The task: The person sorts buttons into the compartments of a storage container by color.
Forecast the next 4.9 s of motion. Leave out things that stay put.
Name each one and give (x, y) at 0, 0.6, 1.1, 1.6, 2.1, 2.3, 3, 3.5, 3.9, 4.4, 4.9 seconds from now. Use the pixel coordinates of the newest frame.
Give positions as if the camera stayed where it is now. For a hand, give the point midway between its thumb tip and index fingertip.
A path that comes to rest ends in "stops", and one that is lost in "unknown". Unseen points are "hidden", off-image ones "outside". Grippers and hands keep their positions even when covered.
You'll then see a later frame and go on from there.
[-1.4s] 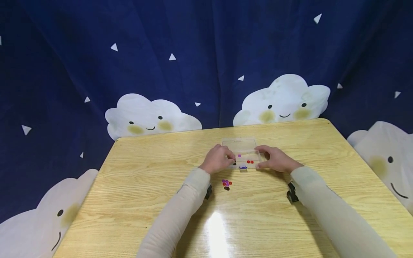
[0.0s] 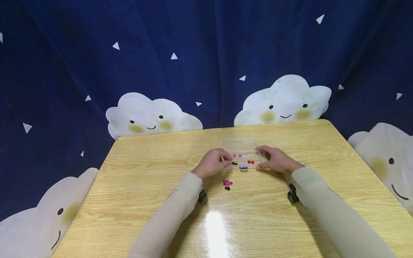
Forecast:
purple button: (225, 181) (225, 181) (225, 181) (225, 181) (225, 180) (225, 180) (225, 179) (221, 172) (221, 163) (222, 155) (224, 147)
left hand: (233, 161) (226, 170) (226, 178) (226, 180) (227, 181) (227, 180) (227, 180) (223, 172) (222, 163) (223, 154) (226, 147)

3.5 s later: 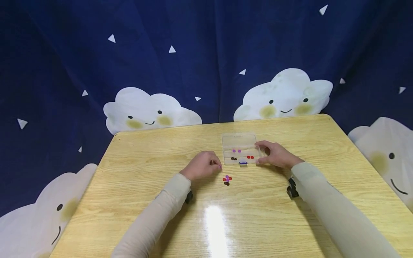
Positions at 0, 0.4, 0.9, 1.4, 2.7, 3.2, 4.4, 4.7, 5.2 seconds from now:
purple button: (220, 168) (220, 159) (221, 150) (223, 143) (236, 146) (235, 147) (233, 152) stops
left hand: (222, 167) (222, 159) (223, 150) (226, 143) (238, 145) (237, 146) (234, 147) (231, 148) (230, 160)

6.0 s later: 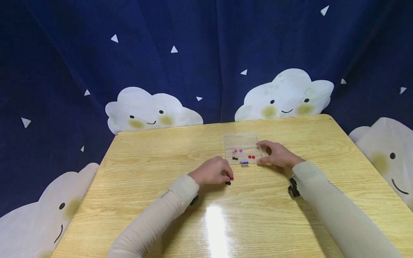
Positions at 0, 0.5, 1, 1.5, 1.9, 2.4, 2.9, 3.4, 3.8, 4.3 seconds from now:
black button: (229, 183) (229, 183) (229, 183) (231, 183) (231, 183) (231, 183) (231, 183) (230, 181) (231, 175) (231, 164)
left hand: (232, 179) (233, 182) (233, 182) (233, 182) (233, 183) (232, 184) (233, 185) (233, 180) (233, 173) (232, 164)

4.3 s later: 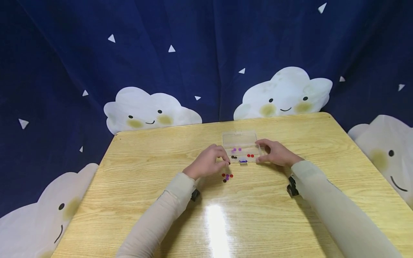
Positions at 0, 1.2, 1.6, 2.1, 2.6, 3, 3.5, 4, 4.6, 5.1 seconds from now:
black button: (229, 163) (232, 146) (236, 144) (239, 145) (240, 145) (240, 145) (239, 146) (239, 147) (236, 153) (238, 156)
left hand: (230, 163) (233, 146) (236, 143) (240, 144) (241, 144) (241, 145) (239, 146) (240, 146) (238, 152) (237, 151)

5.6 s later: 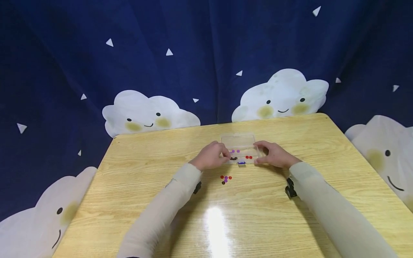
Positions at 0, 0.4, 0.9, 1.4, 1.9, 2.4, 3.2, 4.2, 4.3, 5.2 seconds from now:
black button: (223, 183) (223, 183) (223, 183) (223, 183) (223, 183) (225, 183) (226, 183) (225, 184) (225, 184) (224, 169)
left hand: (231, 159) (229, 168) (227, 178) (227, 181) (227, 182) (228, 183) (229, 184) (227, 184) (227, 184) (226, 170)

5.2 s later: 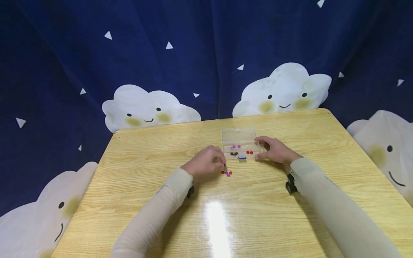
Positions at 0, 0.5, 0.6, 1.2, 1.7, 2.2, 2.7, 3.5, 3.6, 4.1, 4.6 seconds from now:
black button: (225, 165) (223, 157) (223, 155) (227, 148) (236, 150) (234, 150) (234, 152) (233, 152) (232, 152) stops
left hand: (226, 166) (226, 157) (225, 155) (229, 148) (237, 149) (236, 150) (235, 151) (235, 151) (235, 151) (232, 151) (227, 158)

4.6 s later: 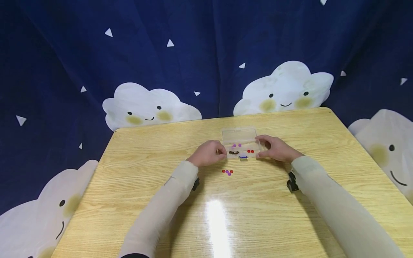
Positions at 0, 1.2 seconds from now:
left hand: (228, 157) (225, 168)

